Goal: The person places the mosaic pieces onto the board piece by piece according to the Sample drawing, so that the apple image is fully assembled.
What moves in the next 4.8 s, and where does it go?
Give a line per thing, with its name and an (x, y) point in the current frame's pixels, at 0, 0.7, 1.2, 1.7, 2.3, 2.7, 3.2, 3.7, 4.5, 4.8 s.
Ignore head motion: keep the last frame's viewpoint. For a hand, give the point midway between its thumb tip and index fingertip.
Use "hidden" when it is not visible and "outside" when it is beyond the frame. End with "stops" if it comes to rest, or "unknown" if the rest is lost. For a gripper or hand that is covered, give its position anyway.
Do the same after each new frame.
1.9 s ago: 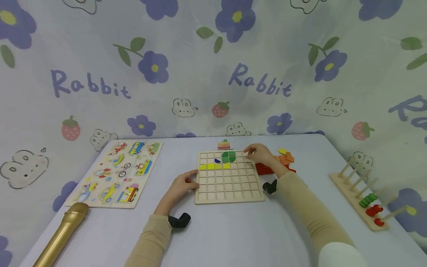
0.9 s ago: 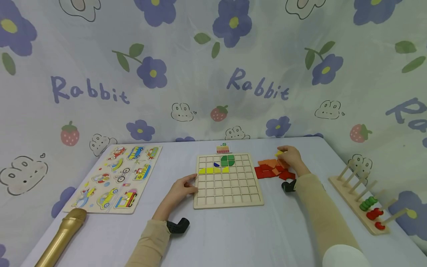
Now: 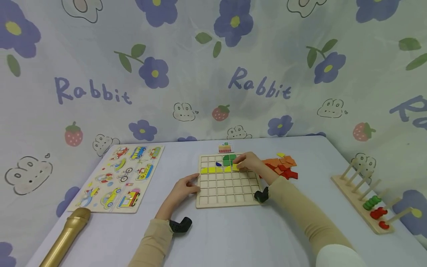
yellow mosaic tile: (281, 154) (281, 154) (281, 154) (281, 154) (271, 153) (244, 164) (242, 168) stops
right hand: (231, 165) (232, 166) (261, 153) (279, 154) (266, 153) (241, 163) (239, 168) (259, 158) (286, 164) (285, 167)

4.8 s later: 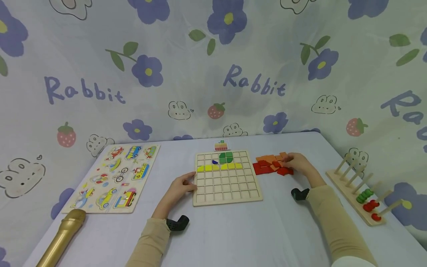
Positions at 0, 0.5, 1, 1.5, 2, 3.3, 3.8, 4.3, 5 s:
orange square mosaic tile: (284, 157) (283, 158) (283, 158) (282, 158) (247, 166) (240, 172) stops
orange square mosaic tile: hidden hidden hidden hidden (293, 158) hidden (293, 157) (287, 155) (243, 171)
right hand: (280, 164) (281, 164) (282, 162) (280, 158) (244, 164) (277, 155) (293, 157) (285, 155) (240, 169)

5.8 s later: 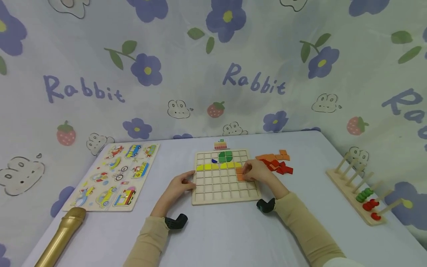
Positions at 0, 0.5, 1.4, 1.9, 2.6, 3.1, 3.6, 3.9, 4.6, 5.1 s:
orange square mosaic tile: (270, 157) (270, 157) (265, 158) (236, 165) (231, 172) stops
orange square mosaic tile: (284, 157) (284, 157) (284, 157) (284, 157) (284, 157) (284, 157) (284, 157) (283, 157) (255, 153) (233, 176)
right hand: (241, 175) (269, 158) (263, 157) (233, 163) (229, 171) (246, 157) (283, 153) (285, 157) (252, 153) (230, 175)

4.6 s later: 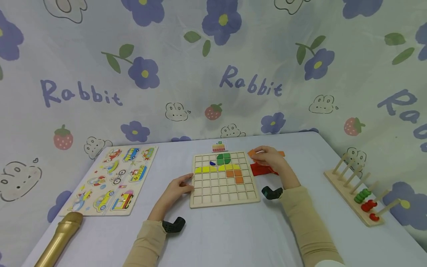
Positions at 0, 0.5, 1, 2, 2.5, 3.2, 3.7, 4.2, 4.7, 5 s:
orange square mosaic tile: (252, 154) (231, 177) stops
orange square mosaic tile: hidden (276, 159) (276, 159) (274, 160) (254, 164) (223, 174) stops
right hand: (250, 155) (228, 177) (229, 178) (272, 165) (248, 159) (217, 171) (220, 171) (263, 153) (281, 153) (281, 155)

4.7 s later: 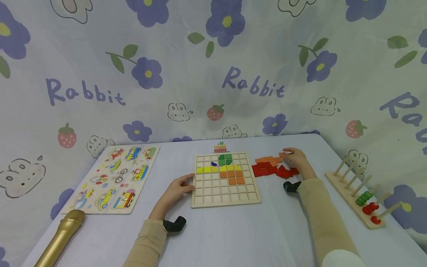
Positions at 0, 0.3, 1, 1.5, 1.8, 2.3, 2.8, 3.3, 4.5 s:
orange square mosaic tile: (282, 154) (283, 156) (257, 151) (226, 171) (224, 180) stops
orange square mosaic tile: (278, 159) (278, 159) (278, 159) (278, 159) (278, 159) (278, 159) (277, 160) (276, 160) (254, 155)
right hand: (282, 154) (282, 156) (256, 151) (224, 169) (221, 179) (222, 179) (267, 155) (275, 160) (251, 154)

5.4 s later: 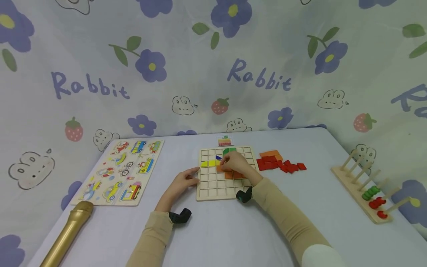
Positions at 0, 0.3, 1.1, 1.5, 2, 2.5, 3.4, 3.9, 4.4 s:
orange square mosaic tile: (273, 153) (273, 153) (275, 153) (276, 153) (276, 152) (245, 151) (221, 175) stops
right hand: (217, 168) (217, 170) (268, 151) (274, 154) (274, 151) (242, 151) (217, 176) (230, 165) (269, 155)

